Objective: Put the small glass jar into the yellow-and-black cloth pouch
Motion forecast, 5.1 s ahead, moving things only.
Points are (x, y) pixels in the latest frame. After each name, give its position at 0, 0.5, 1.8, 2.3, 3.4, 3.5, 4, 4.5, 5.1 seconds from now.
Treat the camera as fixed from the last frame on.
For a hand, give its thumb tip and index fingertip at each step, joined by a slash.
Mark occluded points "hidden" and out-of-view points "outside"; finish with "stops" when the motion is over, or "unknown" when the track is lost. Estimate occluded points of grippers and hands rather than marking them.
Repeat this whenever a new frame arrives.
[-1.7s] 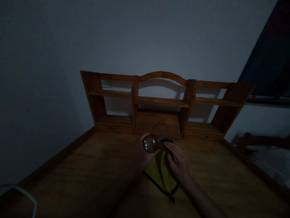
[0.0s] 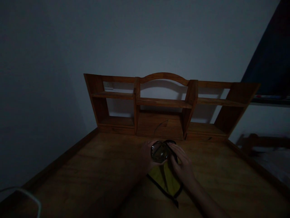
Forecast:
left hand: (165, 160)/(158, 141) (166, 160)/(158, 141) (157, 151)/(164, 144) (160, 153)/(167, 144) (156, 154)/(167, 144) (158, 156)/(165, 141) (164, 158)/(161, 140) (157, 154)/(161, 140) (152, 155)/(160, 140)
right hand: (172, 155)/(168, 146) (174, 156)/(169, 145) (167, 164)/(162, 152) (166, 157)/(162, 150) (167, 154)/(163, 150) (167, 153)/(163, 150) (165, 162)/(159, 157) (162, 163)/(158, 155) (163, 162)/(156, 150)

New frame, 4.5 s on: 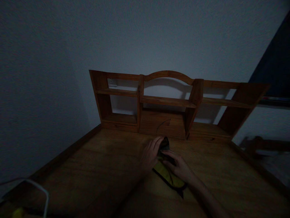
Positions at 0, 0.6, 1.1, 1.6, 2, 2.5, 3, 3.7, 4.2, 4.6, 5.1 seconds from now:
right hand: (165, 162)/(160, 153) (165, 161)/(158, 149) (168, 161)/(159, 152) (165, 162)/(161, 152) (168, 159)/(163, 152) (165, 162)/(161, 154) (166, 159)/(161, 156) (166, 159)/(165, 160) (167, 160)/(161, 155) stops

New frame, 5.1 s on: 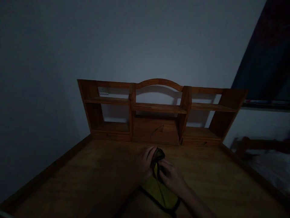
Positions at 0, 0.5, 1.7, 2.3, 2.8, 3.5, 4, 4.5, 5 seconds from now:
left hand: (152, 162)/(156, 148) (152, 163)/(156, 148) (153, 165)/(158, 149) (151, 166)/(160, 149) (151, 164)/(155, 148) (154, 159)/(151, 143) (152, 162)/(157, 149) (150, 161)/(161, 153) (152, 162)/(161, 152)
right hand: (161, 171)/(155, 166) (160, 173)/(155, 166) (161, 172)/(156, 166) (157, 170)/(155, 162) (158, 163)/(154, 161) (162, 167)/(156, 162) (165, 169)/(155, 160) (163, 171)/(157, 159) (165, 161)/(160, 156)

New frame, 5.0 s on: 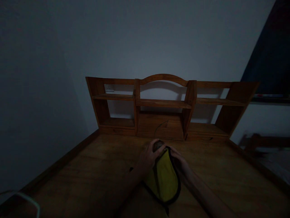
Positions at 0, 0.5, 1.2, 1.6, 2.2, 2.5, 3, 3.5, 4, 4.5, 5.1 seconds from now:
yellow-and-black cloth: (164, 178) (163, 181) (167, 166) (166, 166) (165, 161) (165, 162) (164, 168) (163, 169) (163, 169) (163, 171) (163, 172)
left hand: (157, 155)/(165, 145) (158, 155)/(165, 144) (160, 157)/(160, 139) (160, 156)/(160, 141) (156, 154)/(161, 142) (156, 152)/(160, 142) (157, 153)/(160, 142) (155, 152)/(159, 142) (156, 152)/(160, 142) (155, 151)/(159, 142) (159, 155)/(162, 143)
right hand: (169, 153)/(164, 149) (162, 158)/(161, 154) (169, 160)/(160, 157) (168, 159)/(159, 153) (165, 161)/(156, 154) (165, 161)/(156, 155) (165, 164)/(161, 159) (165, 162)/(156, 155) (165, 160)/(160, 159) (164, 161)/(159, 158) (163, 162)/(161, 160)

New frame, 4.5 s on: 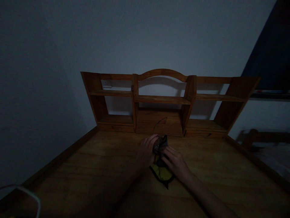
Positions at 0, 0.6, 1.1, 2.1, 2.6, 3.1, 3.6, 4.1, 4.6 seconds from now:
yellow-and-black cloth: (162, 167) (161, 168) (160, 173) (159, 173) (159, 170) (159, 169) (158, 173) (157, 179) (157, 180)
left hand: (154, 148)/(158, 138) (157, 151)/(161, 140) (157, 150)/(159, 136) (157, 150)/(161, 138) (153, 139)/(159, 142) (151, 138)/(160, 142) (162, 150)/(158, 136) (162, 155)/(159, 139) (160, 150)/(158, 139)
right hand: (162, 157)/(158, 154) (161, 158)/(160, 156) (163, 153)/(161, 152) (166, 152)/(165, 147) (164, 152)/(163, 150) (161, 158)/(156, 154) (161, 160)/(160, 149) (164, 160)/(163, 153) (161, 157)/(160, 151)

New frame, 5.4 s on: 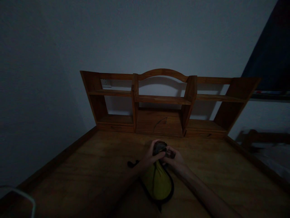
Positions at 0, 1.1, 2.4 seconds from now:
left hand: (164, 153)/(162, 141) (165, 155)/(158, 139) (164, 163)/(162, 139)
right hand: (161, 157)/(162, 153) (166, 150)/(165, 148) (165, 150)/(167, 152)

